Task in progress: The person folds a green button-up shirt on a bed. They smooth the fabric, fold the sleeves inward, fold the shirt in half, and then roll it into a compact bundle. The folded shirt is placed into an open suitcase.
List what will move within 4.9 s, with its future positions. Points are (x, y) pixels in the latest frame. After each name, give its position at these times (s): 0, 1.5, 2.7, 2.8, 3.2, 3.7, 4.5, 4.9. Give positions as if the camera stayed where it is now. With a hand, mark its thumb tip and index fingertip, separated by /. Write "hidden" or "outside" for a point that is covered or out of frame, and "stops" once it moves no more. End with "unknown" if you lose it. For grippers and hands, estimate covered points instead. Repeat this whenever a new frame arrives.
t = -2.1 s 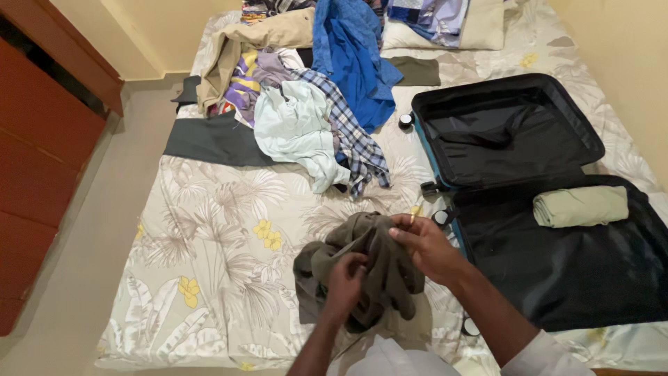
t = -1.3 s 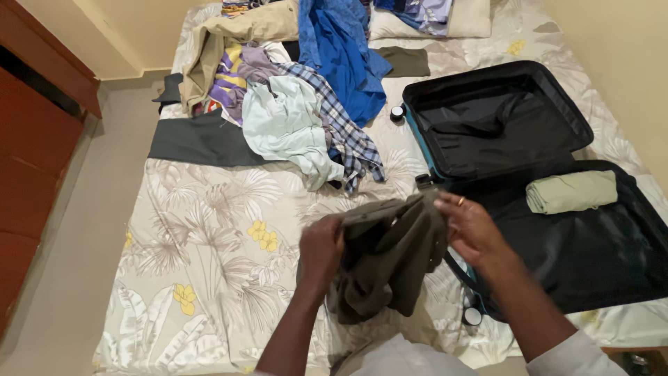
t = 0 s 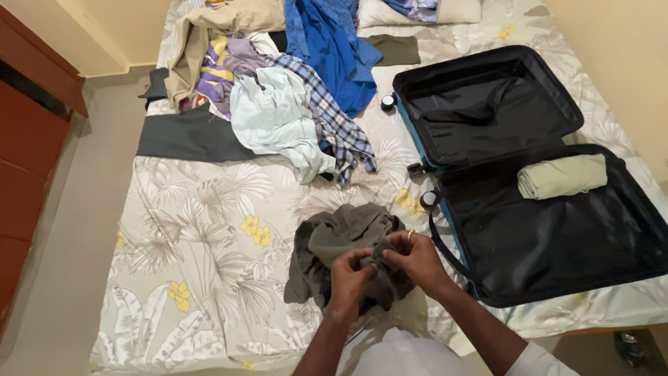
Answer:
dark olive green button-up shirt: (344, 242) (341, 240) (344, 239) (344, 238) (344, 237) (344, 239) (338, 248) (361, 253)
left hand: (375, 267)/(374, 252) (371, 249)/(370, 245) (369, 250)/(370, 248) (368, 251)/(369, 249) (364, 255)/(371, 251) (368, 249)/(371, 247) (381, 249)/(374, 221) (346, 249)/(346, 238)
right hand: (386, 253)/(385, 246) (382, 249)/(379, 238) (375, 255)/(371, 247) (373, 255)/(370, 246) (372, 260)/(368, 251) (379, 252)/(380, 245) (394, 242)/(385, 237) (401, 239)/(394, 220)

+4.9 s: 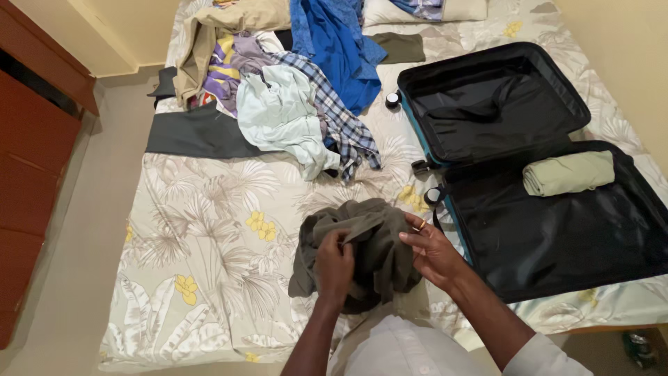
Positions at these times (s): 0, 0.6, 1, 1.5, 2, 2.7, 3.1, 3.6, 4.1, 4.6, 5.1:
dark olive green button-up shirt: (362, 248) (346, 234) stops
left hand: (347, 243)/(347, 232) (370, 248)/(374, 234) (372, 245)/(374, 235) (374, 247)/(376, 240) (367, 245)/(367, 241) (363, 247)/(360, 243) (368, 249)/(365, 239) (360, 247)/(358, 240) (361, 247)/(361, 238) (367, 247)/(369, 240) (369, 244)/(370, 240)
right hand: (401, 233)/(395, 215) (383, 244)/(381, 226) (385, 239)/(384, 224) (378, 245)/(376, 230) (378, 247)/(371, 233) (371, 249)/(371, 241) (370, 251)/(371, 246) (369, 253)/(367, 247) (364, 251)/(369, 242) (372, 248)/(375, 239) (377, 245)/(378, 238)

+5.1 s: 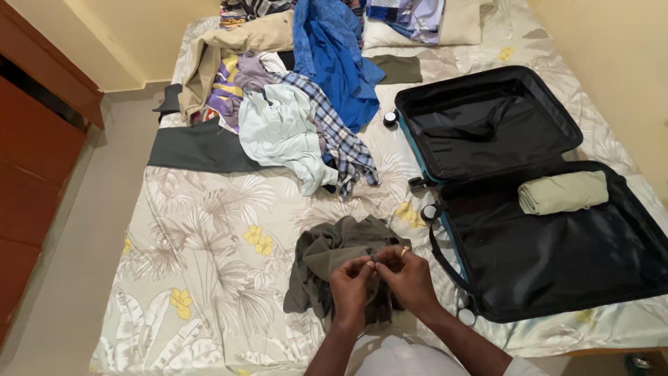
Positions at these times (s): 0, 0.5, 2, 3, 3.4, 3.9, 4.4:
dark olive green button-up shirt: (344, 250) (350, 246) (344, 254) (345, 273) (352, 271) (368, 266) (365, 259)
left hand: (370, 264)/(370, 260) (375, 261)/(372, 257) (346, 274)/(343, 272) (355, 285)/(345, 290) (370, 282)/(364, 282) (387, 276)/(378, 281) (384, 269)/(376, 277)
right hand: (377, 265)/(378, 258) (387, 266)/(382, 256) (349, 281)/(351, 278) (363, 300)/(364, 290) (380, 296)/(377, 284) (404, 284)/(404, 274) (398, 267)/(394, 267)

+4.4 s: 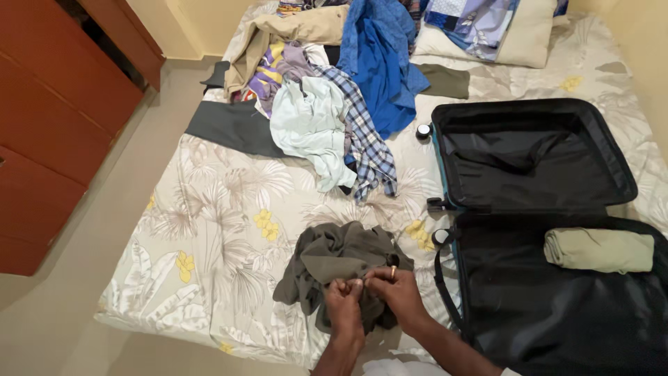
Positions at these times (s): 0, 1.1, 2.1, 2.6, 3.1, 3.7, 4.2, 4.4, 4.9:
dark olive green button-up shirt: (340, 265) (340, 281) (362, 283) (343, 272) (330, 261) (339, 264) (335, 268) stops
left hand: (359, 280)/(348, 287) (350, 233)/(338, 232) (353, 270)/(356, 262) (342, 268)/(341, 258) (353, 291)/(358, 278) (345, 287)/(338, 273) (349, 294)/(349, 280) (351, 296)/(349, 281) (353, 293)/(349, 286)
right hand: (370, 281)/(367, 281) (360, 260)/(364, 248) (406, 243)/(396, 242) (375, 266)/(370, 261) (373, 262)/(374, 255) (355, 287)/(353, 282) (357, 289)/(358, 283) (358, 289)/(364, 280) (362, 290)/(359, 288)

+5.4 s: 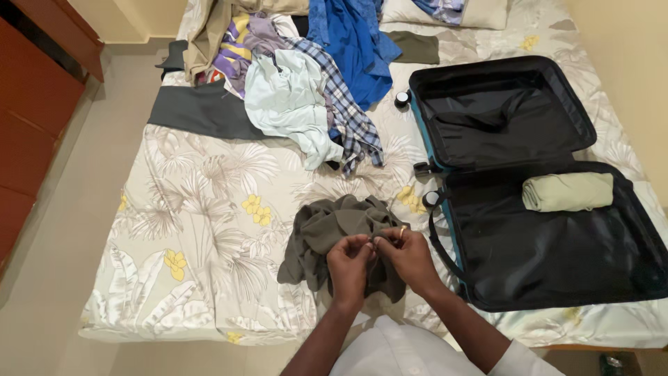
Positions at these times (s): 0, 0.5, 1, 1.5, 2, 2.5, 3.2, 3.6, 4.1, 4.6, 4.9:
dark olive green button-up shirt: (342, 230) (342, 227) (366, 251) (343, 225) (344, 224) (343, 226) (344, 226) (350, 247) (339, 261) (330, 245) (308, 224)
left hand: (369, 243)/(368, 240) (369, 238)/(366, 235) (364, 232)/(363, 230) (362, 233)/(360, 228) (361, 233)/(356, 231) (369, 237)/(363, 235) (365, 237)/(362, 237) (327, 268)/(324, 267) (279, 288)/(270, 281) (314, 223)/(304, 197) (287, 201)/(292, 175)
right hand: (378, 241)/(375, 240) (380, 243)/(378, 235) (375, 236)/(372, 234) (369, 242)/(368, 234) (369, 245)/(367, 235) (374, 247)/(373, 234) (375, 260)/(379, 252) (400, 225)/(399, 219) (370, 229)/(379, 213) (367, 210)/(359, 209) (371, 197)/(370, 185)

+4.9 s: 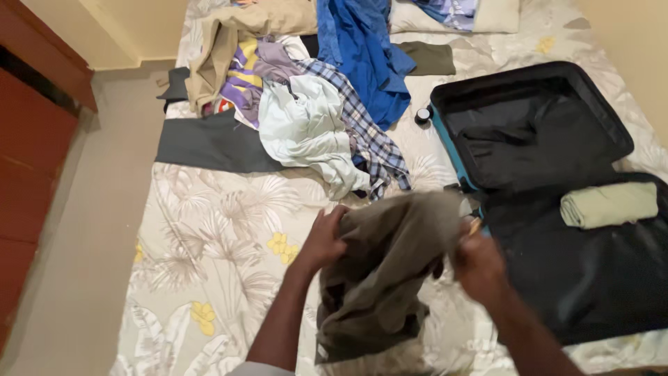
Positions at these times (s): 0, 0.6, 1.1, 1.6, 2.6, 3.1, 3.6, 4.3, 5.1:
dark olive green button-up shirt: (378, 266) (417, 212) (428, 238) (462, 202) (425, 185) (352, 230) (313, 235) (302, 255) (310, 277)
left hand: (347, 238)/(349, 209) (379, 198)/(375, 205) (539, 160)/(522, 156) (665, 109)/(655, 99) (412, 289)/(403, 259) outside/(240, 359) (240, 356)/(223, 358) (216, 375)/(213, 375) outside
right hand: (453, 237)/(451, 223) (574, 159)/(546, 143) (521, 224)/(511, 182) (473, 217)/(460, 180) outside unknown

